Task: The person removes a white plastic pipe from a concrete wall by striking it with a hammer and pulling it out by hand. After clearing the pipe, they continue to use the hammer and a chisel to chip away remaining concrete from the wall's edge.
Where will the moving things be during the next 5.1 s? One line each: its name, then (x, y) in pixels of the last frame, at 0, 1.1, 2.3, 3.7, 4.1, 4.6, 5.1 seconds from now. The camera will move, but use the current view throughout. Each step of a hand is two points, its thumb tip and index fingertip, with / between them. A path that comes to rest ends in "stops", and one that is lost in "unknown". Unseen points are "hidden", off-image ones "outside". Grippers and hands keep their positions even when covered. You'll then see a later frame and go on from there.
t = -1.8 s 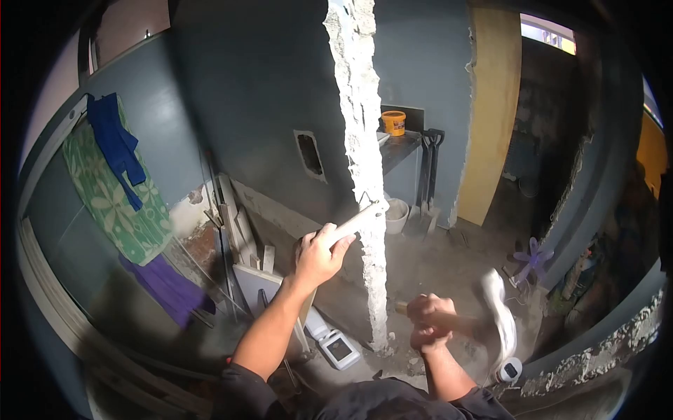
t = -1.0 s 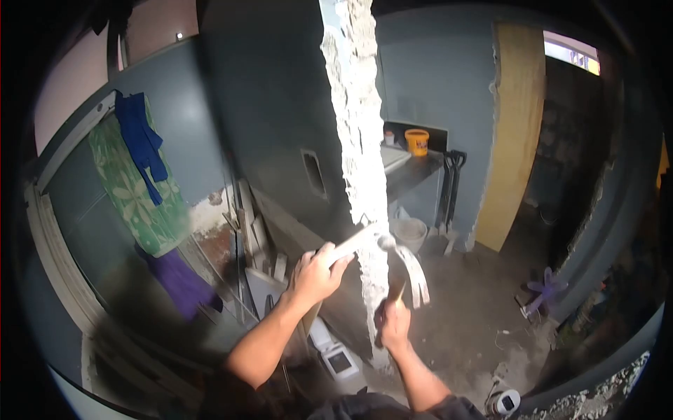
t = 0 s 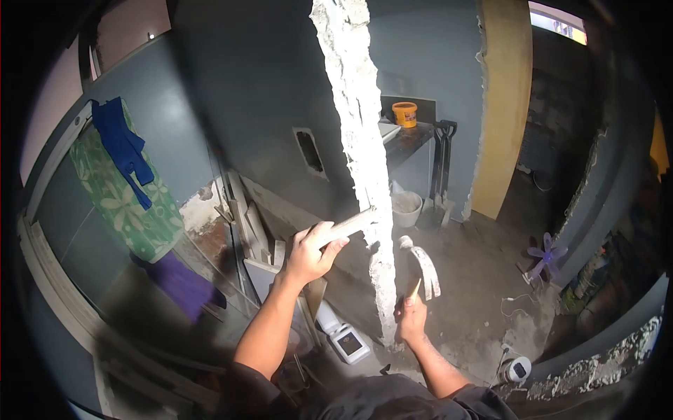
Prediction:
claw hammer with wooden handle: (417, 279) (390, 269) (407, 256) (434, 243) (426, 219) (422, 281) (470, 373)
chisel with white pipe handle: (347, 227) (335, 211) (336, 210) (352, 198) (360, 194) (349, 237) (342, 219)
left hand: (345, 238)/(335, 228) (332, 223)/(317, 229) (332, 221)/(320, 227) (349, 213)/(348, 211) (361, 203)/(346, 209) (350, 249)/(337, 242) (339, 233)/(324, 239)
right hand: (409, 298)/(401, 305) (382, 294)/(383, 274) (394, 284)/(383, 294) (422, 271)/(402, 262) (420, 246)/(407, 259) (414, 303)/(406, 313) (440, 379)/(414, 335)

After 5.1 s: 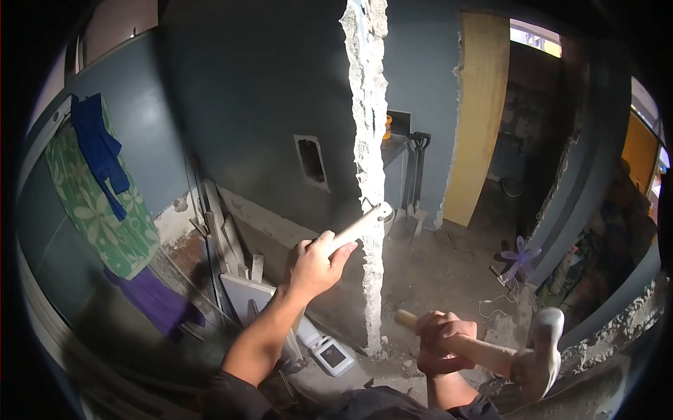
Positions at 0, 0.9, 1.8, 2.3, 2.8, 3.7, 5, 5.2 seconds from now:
claw hammer with wooden handle: (500, 357) (446, 267) (434, 287) (409, 301) (434, 295) (373, 406) (364, 359) (366, 285)
chisel with white pipe handle: (353, 229) (356, 228) (342, 250) (334, 231) (336, 230) (333, 223) (337, 218) (337, 218)
left hand: (351, 243)/(334, 250) (352, 243)/(339, 245) (344, 261)/(333, 247) (333, 236)/(328, 231) (338, 240)/(318, 245) (327, 234)/(320, 226) (332, 232)/(322, 225) (332, 232)/(323, 224)
right hand: (475, 368)/(439, 334) (437, 294)/(418, 299) (426, 307)/(406, 310) (397, 320)/(393, 330) (420, 325)/(421, 321) (344, 345)/(350, 350) (349, 331)/(353, 327) (341, 302)/(347, 303)

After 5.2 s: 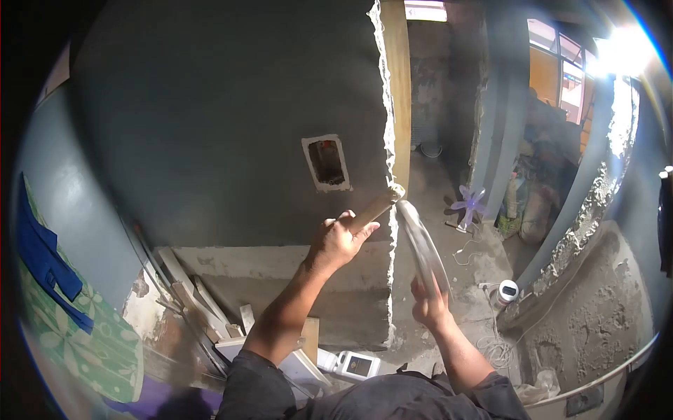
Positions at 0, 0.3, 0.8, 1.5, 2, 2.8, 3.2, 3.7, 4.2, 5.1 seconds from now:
claw hammer with wooden handle: (425, 257) (460, 344) (445, 309) (455, 276) (410, 248) (404, 252) (403, 247) (425, 236) (436, 262) (497, 252)
left hand: (373, 225)/(356, 224) (374, 225)/(356, 227) (378, 225)/(360, 227) (372, 228)/(354, 230) (364, 227)/(353, 230) (364, 226)/(355, 229) (368, 225)/(356, 230) (368, 223)/(351, 228) (373, 225)/(348, 240) (382, 221)/(365, 232)
right hand: (414, 284)/(413, 284) (410, 320)/(412, 319) (408, 308)/(414, 301) (450, 309)/(431, 303) (409, 276)/(412, 273) (405, 287)/(408, 274) (408, 285)/(408, 270) (425, 272)/(423, 276) (425, 292)/(430, 286) (483, 284)/(453, 278)

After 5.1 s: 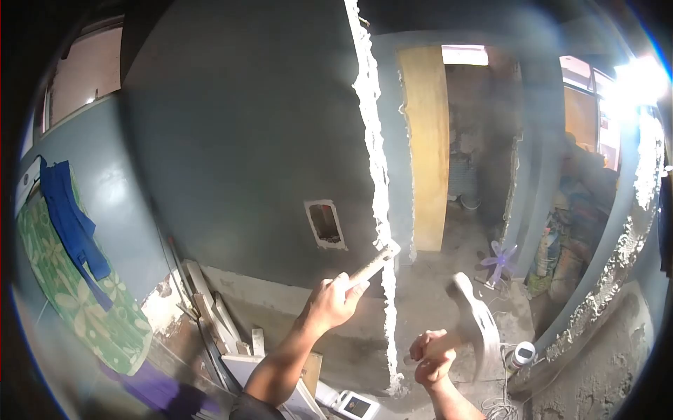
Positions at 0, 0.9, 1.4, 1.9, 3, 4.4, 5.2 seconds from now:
claw hammer with wooden handle: (469, 328) (456, 316) (417, 287) (457, 298) (424, 377) (391, 359) (374, 379)
chisel with white pipe handle: (368, 269) (383, 277) (378, 269) (386, 273) (364, 325) (361, 284) (362, 283)
left hand: (364, 282)/(348, 289) (391, 287)/(376, 282) (381, 277)/(365, 285) (385, 287)/(367, 290) (359, 338)/(356, 329) (357, 295)/(353, 295) (359, 295)/(355, 296)
right hand: (443, 357)/(422, 345) (459, 330)/(453, 343) (423, 309)/(415, 309) (445, 322)/(434, 329) (412, 390)/(418, 376) (382, 362)/(390, 355) (368, 366)/(379, 356)

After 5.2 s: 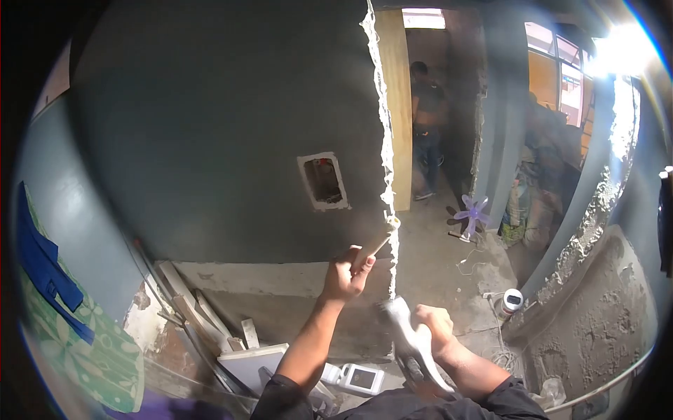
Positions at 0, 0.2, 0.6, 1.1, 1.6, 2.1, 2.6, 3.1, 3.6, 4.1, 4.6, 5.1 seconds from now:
claw hammer with wooden handle: (414, 344) (400, 285) (401, 286) (422, 273) (461, 328) (474, 291) (489, 315) (452, 311) (485, 242) (510, 270) (498, 266) (462, 275)
chisel with white pipe handle: (373, 243) (373, 241) (374, 244) (373, 246) (402, 245) (390, 228) (395, 231) (398, 230) (421, 231) (393, 231) (400, 225) (425, 272)
left hand: (373, 256)/(366, 258) (373, 255)/(367, 257) (372, 258)/(366, 258) (375, 253)/(368, 256) (398, 266)/(383, 271) (389, 246)/(377, 255) (402, 243)/(387, 256) (408, 240)/(390, 253) (421, 243)/(407, 239) (401, 243)/(385, 253) (406, 239)/(391, 247) (426, 283)/(415, 275)
right hand: (404, 333)/(413, 319) (411, 311)/(419, 301) (412, 313)/(421, 305) (417, 306)/(424, 299) (429, 328)/(433, 319) (448, 296)/(434, 297) (455, 308)/(449, 307) (424, 290)/(421, 291) (489, 264)/(461, 273) (503, 282)/(469, 289) (481, 276)/(453, 280) (462, 296)/(458, 304)

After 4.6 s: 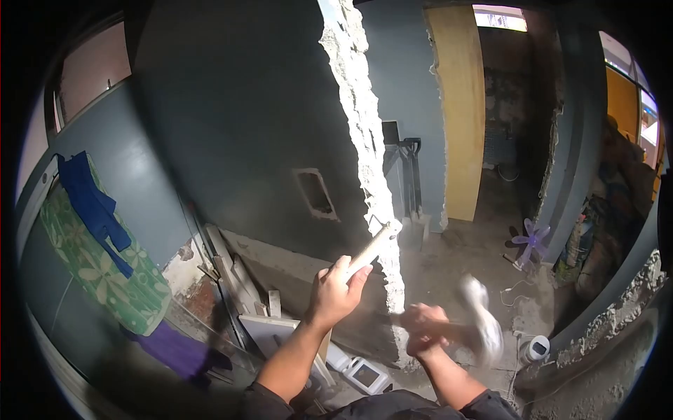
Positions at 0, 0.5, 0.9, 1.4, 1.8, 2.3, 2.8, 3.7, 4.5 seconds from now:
claw hammer with wooden handle: (469, 329) (458, 315) (487, 321) (470, 366) (447, 336) (416, 353) (394, 381) (385, 313) (410, 326)
chisel with white pipe handle: (369, 251) (390, 304) (367, 291) (365, 300) (367, 277) (358, 276) (353, 274) stops
left hand: (369, 266)/(356, 269) (385, 315)/(379, 302) (365, 298)/(366, 290) (368, 311)/(368, 309) (362, 288)/(357, 277) (353, 286)/(352, 277) (349, 285)/(349, 280) (349, 283)/(347, 279) (350, 283)/(343, 280)
right hand: (436, 333)/(416, 322) (446, 338)/(444, 343) (462, 346)/(463, 350) (452, 354)/(458, 355) (426, 357)/(425, 360) (387, 368)/(393, 351) (380, 347)/(386, 345) (370, 331)/(383, 333) (378, 341)/(384, 336)

